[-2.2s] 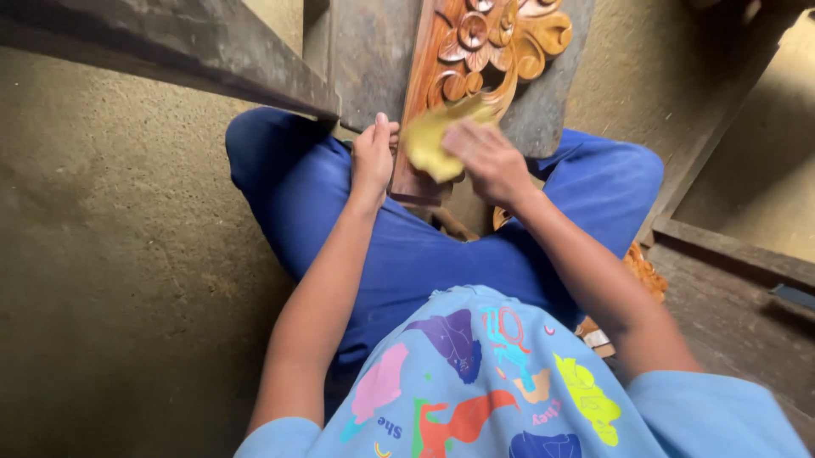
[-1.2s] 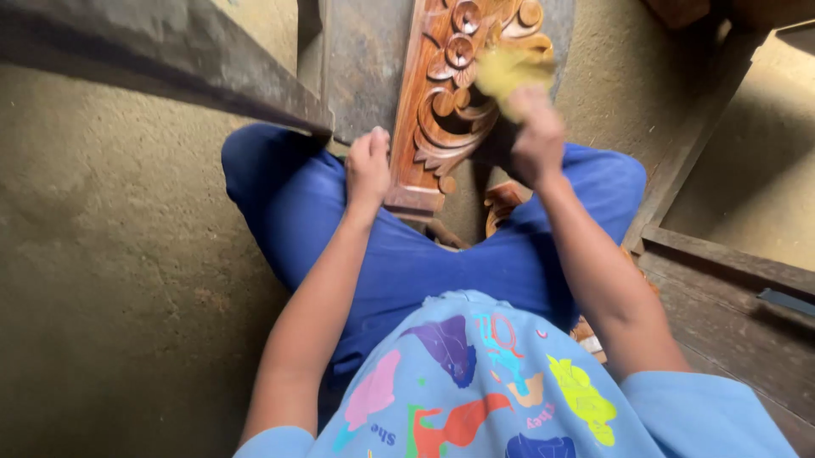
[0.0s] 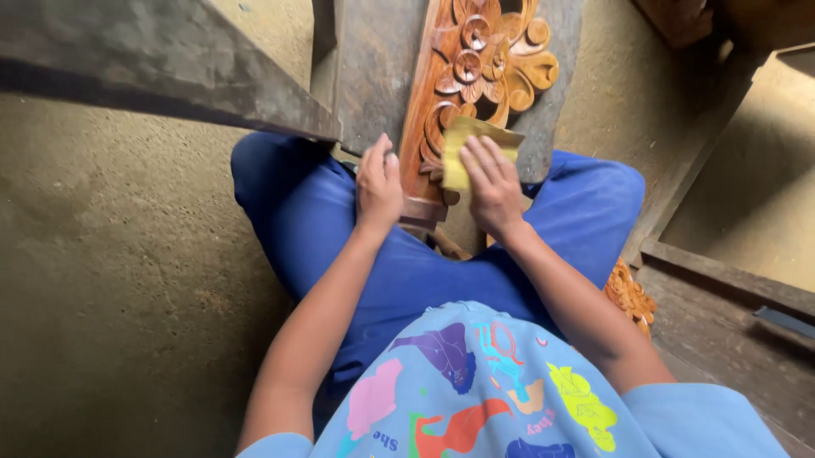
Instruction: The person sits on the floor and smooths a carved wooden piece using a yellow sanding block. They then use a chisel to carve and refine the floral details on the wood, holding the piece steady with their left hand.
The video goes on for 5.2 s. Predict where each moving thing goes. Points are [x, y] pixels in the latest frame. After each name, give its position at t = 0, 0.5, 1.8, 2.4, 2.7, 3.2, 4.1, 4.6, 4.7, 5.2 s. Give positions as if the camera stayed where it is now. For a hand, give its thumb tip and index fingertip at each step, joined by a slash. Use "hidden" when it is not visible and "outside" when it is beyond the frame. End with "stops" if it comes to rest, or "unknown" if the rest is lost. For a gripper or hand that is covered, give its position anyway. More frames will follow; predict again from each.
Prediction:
yellow and gray sandpaper sheet: [476, 150] [453, 114] [497, 88] [530, 57] [482, 89] [498, 2] [521, 33] [556, 20] [534, 51] [557, 45]
carved floral wooden panel: [474, 69] [472, 75] [472, 73] [472, 73] [471, 72] [465, 84] [464, 77] [463, 77] [461, 81] [465, 72]
left hand: [391, 161]/[386, 139] [377, 150]/[375, 137] outside [411, 92]/[413, 75] [402, 47]/[389, 36] [405, 36]/[390, 32] [408, 31]/[393, 30] [410, 37]/[393, 34] stops
right hand: [469, 179]/[449, 160] [456, 147]/[436, 115] [511, 132]/[499, 94] [522, 92]/[511, 67] [467, 115]/[454, 77] [488, 60]/[472, 2] [501, 78]/[494, 36] [539, 71]/[531, 22] [528, 85]/[522, 34] [534, 94]/[538, 58]

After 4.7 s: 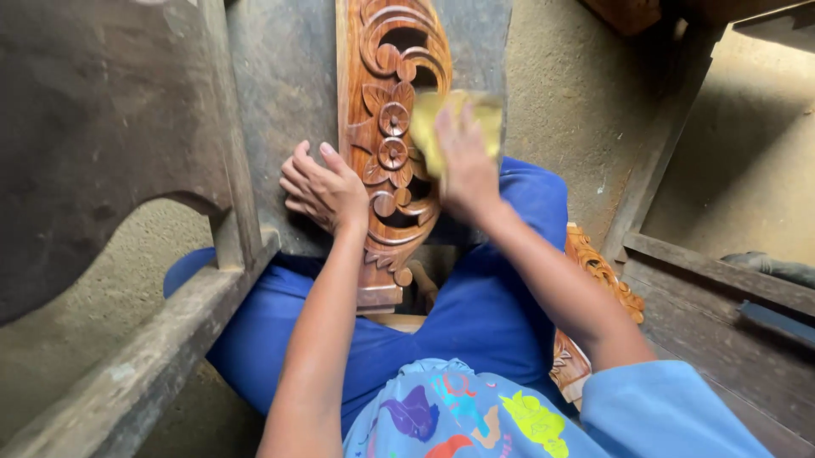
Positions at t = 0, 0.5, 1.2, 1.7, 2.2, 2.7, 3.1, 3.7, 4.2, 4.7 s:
yellow and gray sandpaper sheet: [456, 130] [479, 118] [476, 132] [441, 196] [492, 190] [445, 84] outside [406, 2] outside outside
right hand: [457, 161]/[439, 117] [466, 167]/[462, 134] [462, 174]/[455, 138] [449, 219]/[428, 182] [502, 210]/[488, 178] [424, 122]/[416, 74] [409, 35]/outside [399, 38]/outside [391, 29]/outside [389, 2]/outside

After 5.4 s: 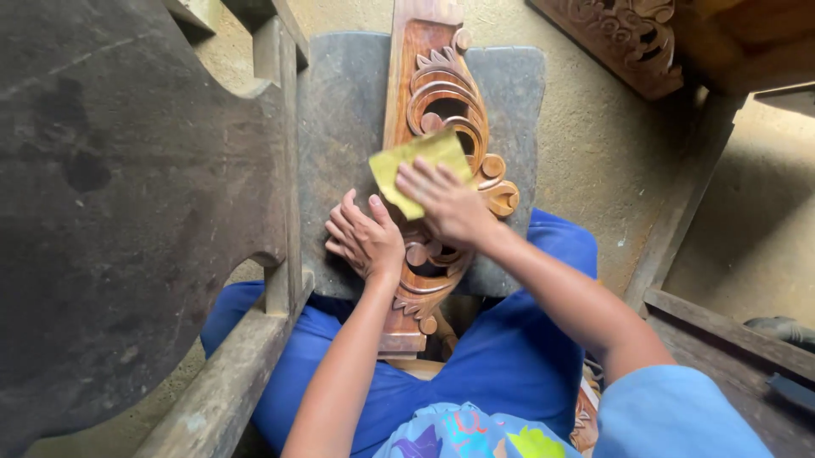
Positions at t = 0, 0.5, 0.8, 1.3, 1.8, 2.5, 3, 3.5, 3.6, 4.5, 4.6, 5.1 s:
yellow and gray sandpaper sheet: [420, 170] [419, 103] [415, 115] [428, 125] [457, 106] [434, 180] [433, 171] [421, 186] [426, 134] [443, 131] [445, 196] [506, 326]
carved floral wooden panel: [439, 186] [438, 188] [437, 194] [441, 191] [445, 196] [442, 186] [443, 188] [442, 188] [442, 189] [445, 195] [447, 194] [450, 213]
left hand: [372, 196]/[352, 191] [373, 197]/[354, 191] [372, 198]/[355, 192] [374, 198]/[357, 192] [372, 198]/[357, 193] [373, 198]/[356, 192] [375, 197]/[360, 193] [374, 196]/[359, 191] [374, 197]/[359, 192] [375, 197]/[360, 194] [376, 199]/[359, 196] [454, 279]/[440, 239]
right hand: [426, 198]/[400, 166] [420, 141]/[396, 102] [412, 146]/[394, 100] [427, 165]/[407, 122] [446, 141]/[427, 103] [436, 208]/[405, 184] [435, 207]/[412, 173] [423, 217]/[398, 186] [434, 172]/[409, 139] [442, 173]/[422, 133] [445, 235]/[425, 201] [520, 337]/[510, 329]

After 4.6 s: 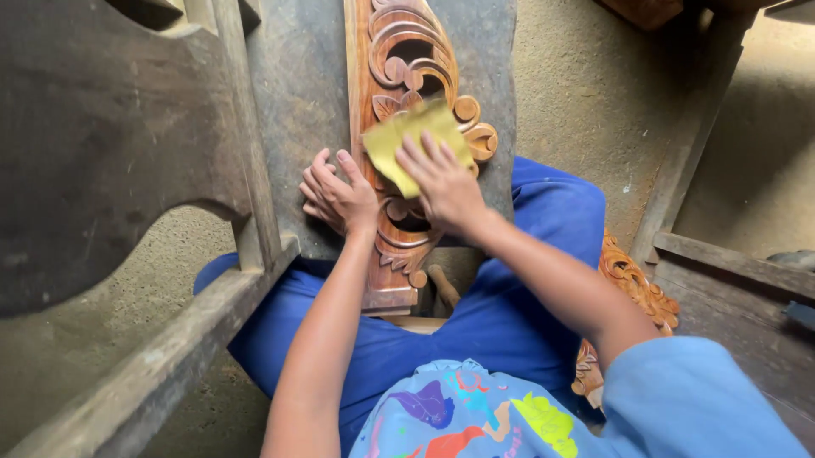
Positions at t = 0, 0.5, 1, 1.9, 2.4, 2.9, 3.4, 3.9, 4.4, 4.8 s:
yellow and gray sandpaper sheet: [415, 145] [497, 275] [447, 323] [488, 271] [397, 288] [376, 255] [387, 264] [386, 280] [392, 286] [384, 263]
carved floral wooden panel: [413, 140] [418, 159] [412, 167] [432, 155] [429, 161] [426, 151] [425, 154] [420, 157] [417, 159] [410, 155]
left hand: [343, 154]/[327, 153] [435, 230]/[414, 189] [465, 324]/[453, 301] [404, 273]/[388, 270] [400, 268]/[391, 267] [383, 261]/[372, 248] [399, 261]/[392, 272] [397, 270]/[387, 281] [398, 277]/[387, 284] [396, 261]/[385, 261]
right hand: [420, 186]/[394, 152] [511, 283]/[501, 277] [462, 333]/[450, 319] [484, 256]/[488, 247] [420, 305]/[412, 252] [422, 173]/[430, 148] [421, 170]/[428, 149] [423, 169]/[425, 151] [422, 168]/[425, 151] [422, 175]/[418, 161]

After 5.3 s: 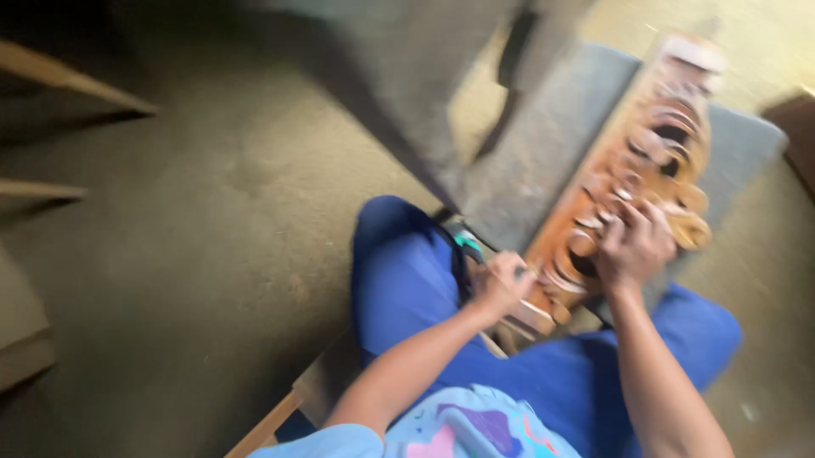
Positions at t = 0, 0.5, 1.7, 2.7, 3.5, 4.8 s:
yellow and gray sandpaper sheet: [521, 272] [527, 255] [553, 231] [554, 249] [536, 272] [546, 226]
carved floral wooden panel: [633, 193] [636, 198] [668, 197] [670, 192] [680, 195] [654, 190]
left hand: [533, 265]/[524, 264] [541, 253]/[534, 250] [565, 235]/[558, 228] [571, 232]/[562, 227] [556, 243]/[549, 239] [564, 228]/[556, 222]
right hand: [618, 214]/[622, 202] [620, 215]/[629, 206] [640, 216]/[649, 210] [633, 214]/[651, 210] [644, 214]/[658, 209] [635, 211]/[639, 209]

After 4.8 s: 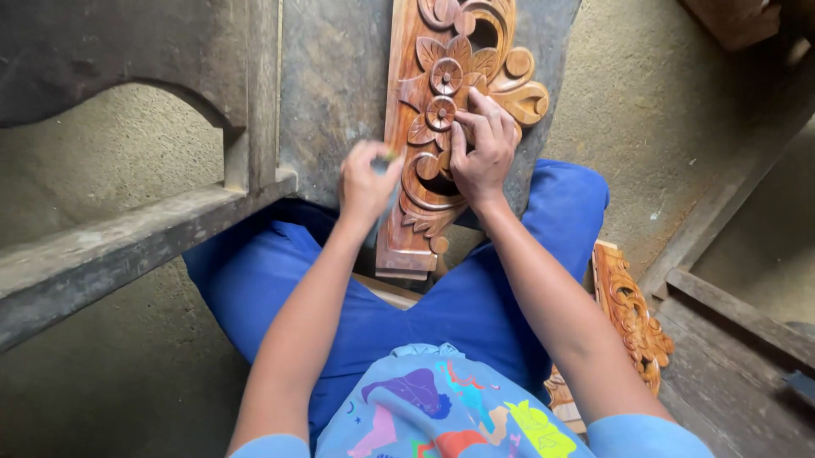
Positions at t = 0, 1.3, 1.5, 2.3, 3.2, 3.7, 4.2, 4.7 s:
yellow and gray sandpaper sheet: [381, 172] [393, 130] [367, 139] [355, 100] [361, 118] [351, 188] [342, 265] [411, 290]
carved floral wooden panel: [453, 95] [454, 93] [453, 91] [455, 91] [457, 91] [453, 100] [449, 121] [442, 137]
left hand: [401, 165]/[390, 162] [406, 137]/[400, 130] [379, 135]/[380, 131] [402, 110]/[401, 114] [399, 132]/[404, 111] [387, 206]/[398, 181] [380, 274]/[387, 256] [414, 282]/[408, 283]
right hand: [454, 121]/[457, 117] [456, 117]/[457, 113] [457, 117]/[457, 113] [458, 118]/[460, 116] [464, 121]/[462, 117] [462, 120]/[460, 118] [456, 134]/[456, 127] [426, 297]/[412, 275]

